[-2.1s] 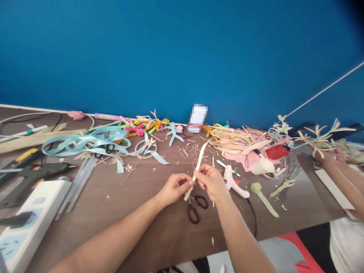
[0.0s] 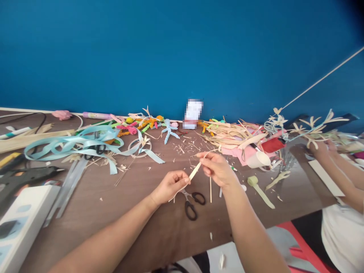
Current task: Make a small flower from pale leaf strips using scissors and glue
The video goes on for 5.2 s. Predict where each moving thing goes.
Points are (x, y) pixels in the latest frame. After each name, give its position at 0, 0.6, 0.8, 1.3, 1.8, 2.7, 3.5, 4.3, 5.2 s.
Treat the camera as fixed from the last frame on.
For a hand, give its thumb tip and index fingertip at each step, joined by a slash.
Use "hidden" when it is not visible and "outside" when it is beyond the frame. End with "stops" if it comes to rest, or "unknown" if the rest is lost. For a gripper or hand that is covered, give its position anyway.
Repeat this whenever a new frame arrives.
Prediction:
pale leaf strip: (195, 171) (194, 176) (190, 167) (194, 172) (197, 170) (196, 162) (181, 153) (180, 155) (181, 157)
left hand: (190, 178)/(189, 185) (187, 181)/(184, 186) (186, 175)/(185, 181) (190, 178)/(188, 185) (193, 183)/(191, 186) (190, 176)/(194, 175) (179, 164)/(182, 165) (180, 165)/(178, 168) (183, 167)/(181, 168)
right hand: (201, 160)/(199, 156) (213, 159)/(216, 161) (215, 152)/(210, 153) (199, 161)/(198, 166) (203, 153)/(205, 160) (194, 162)/(195, 168) (193, 206)/(196, 203) (190, 197)/(192, 200) (187, 198)/(189, 200)

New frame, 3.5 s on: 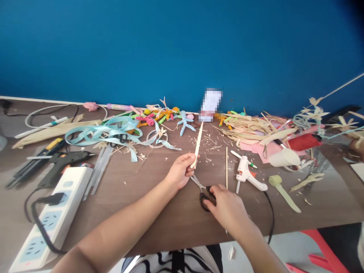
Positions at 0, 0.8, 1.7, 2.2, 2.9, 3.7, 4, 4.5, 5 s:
pale leaf strip: (198, 146) (197, 147) (198, 150) (199, 151) (200, 152) (208, 157) (211, 160) (217, 156) (220, 164)
black-handled scissors: (204, 192) (208, 187) (206, 187) (209, 189) (211, 191) (233, 196) (235, 195) (244, 197) (240, 195)
left hand: (196, 157)/(199, 158) (197, 158)/(194, 160) (200, 160)/(197, 161) (202, 161)/(199, 163) (203, 164)/(199, 166) (210, 171)/(209, 172) (213, 170)/(209, 174) (215, 166)/(212, 168) (216, 172)/(212, 176)
right hand: (208, 199)/(211, 196) (206, 190)/(208, 193) (203, 191)/(204, 193) (205, 194)/(206, 195) (208, 196)/(209, 198) (234, 200)/(235, 204) (237, 200)/(239, 204) (246, 203)/(246, 205) (241, 201)/(242, 204)

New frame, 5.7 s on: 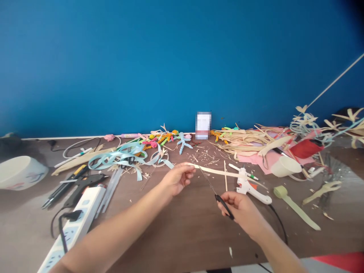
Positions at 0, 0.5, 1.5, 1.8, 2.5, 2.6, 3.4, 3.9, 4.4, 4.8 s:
pale leaf strip: (204, 169) (200, 174) (198, 178) (198, 178) (188, 170) (188, 170) (188, 170) stops
black-handled scissors: (218, 199) (207, 199) (206, 200) (205, 199) (217, 188) (217, 185) (213, 171) (255, 161) (258, 167) (254, 171)
long pale leaf offcut: hidden hidden hidden hidden (214, 175) (213, 173) (210, 163) hidden hidden hidden
right hand: (217, 204)/(219, 207) (207, 204)/(210, 210) (207, 202)/(211, 208) (206, 201)/(211, 208) (216, 196)/(220, 196) (219, 191)/(224, 192) (218, 177)/(218, 171) (257, 163)/(259, 158) (261, 171)/(261, 169) (254, 170)/(256, 168)

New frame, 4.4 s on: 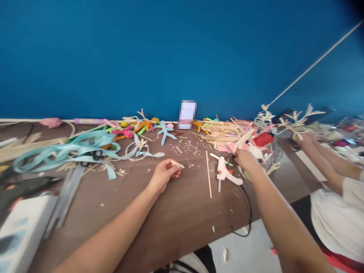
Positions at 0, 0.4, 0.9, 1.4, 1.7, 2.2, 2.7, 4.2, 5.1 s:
pale leaf strip: (177, 165) (177, 164) (179, 165) (182, 164) (184, 164) (185, 163) (181, 160) (185, 163) (185, 172)
thin wooden stick: (209, 174) (209, 174) (209, 174) (209, 174) (209, 174) (209, 174) (209, 174) (175, 159) (178, 165)
left hand: (182, 166)/(179, 167) (182, 165)/(179, 167) (183, 167)/(181, 164) (182, 166)/(180, 164) (183, 167)/(181, 166) (183, 166)/(182, 167) (181, 164)/(180, 166) (183, 167)/(183, 169) (185, 173)/(185, 176)
right hand: (235, 159)/(235, 157) (231, 158)/(232, 157) (185, 167)/(183, 167) (188, 165)/(185, 164) (186, 165)/(186, 157) (188, 163)/(189, 154) (196, 166)/(199, 156) (190, 165)/(187, 172) (186, 166)/(191, 181)

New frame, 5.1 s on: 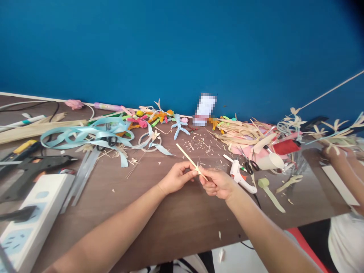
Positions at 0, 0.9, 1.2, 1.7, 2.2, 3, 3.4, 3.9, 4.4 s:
pale leaf strip: (198, 171) (199, 167) (199, 175) (196, 160) (195, 159) (194, 159) (196, 163) (192, 173) (192, 172)
thin wooden stick: (193, 164) (190, 164) (193, 166) (215, 146) (204, 151) stops
left hand: (198, 172)/(197, 176) (199, 172)/(197, 175) (199, 176)/(199, 178) (194, 165)/(192, 169) (195, 164)/(195, 166) (195, 165)/(199, 166) (197, 166)/(199, 167) (194, 167)/(194, 168) (195, 167)/(194, 160)
right hand: (200, 165)/(203, 182) (197, 167)/(202, 183) (199, 169)/(205, 186) (219, 153)/(215, 160) (196, 163)/(195, 165) (196, 165)/(196, 165) (199, 165)/(197, 166) (200, 174)/(191, 171) (201, 171)/(198, 168)

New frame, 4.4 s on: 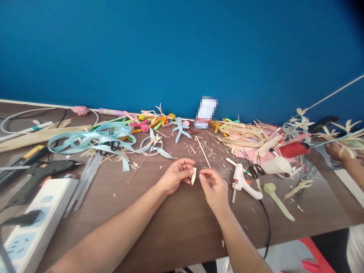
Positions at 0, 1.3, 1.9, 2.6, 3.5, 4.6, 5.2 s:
pale leaf strip: (193, 177) (197, 174) (192, 166) (193, 169) (193, 172) (193, 173) (194, 177)
black-handled scissors: (254, 167) (258, 168) (238, 176) (207, 189) (208, 190) (208, 191) (210, 180)
left hand: (195, 171)/(195, 164) (198, 172)/(196, 172) (192, 165)/(190, 165) (192, 166)/(190, 165) (194, 168)/(190, 168) (194, 169)/(190, 171) (197, 172)/(194, 173)
right hand: (202, 175)/(199, 173) (259, 170)/(260, 168) unknown

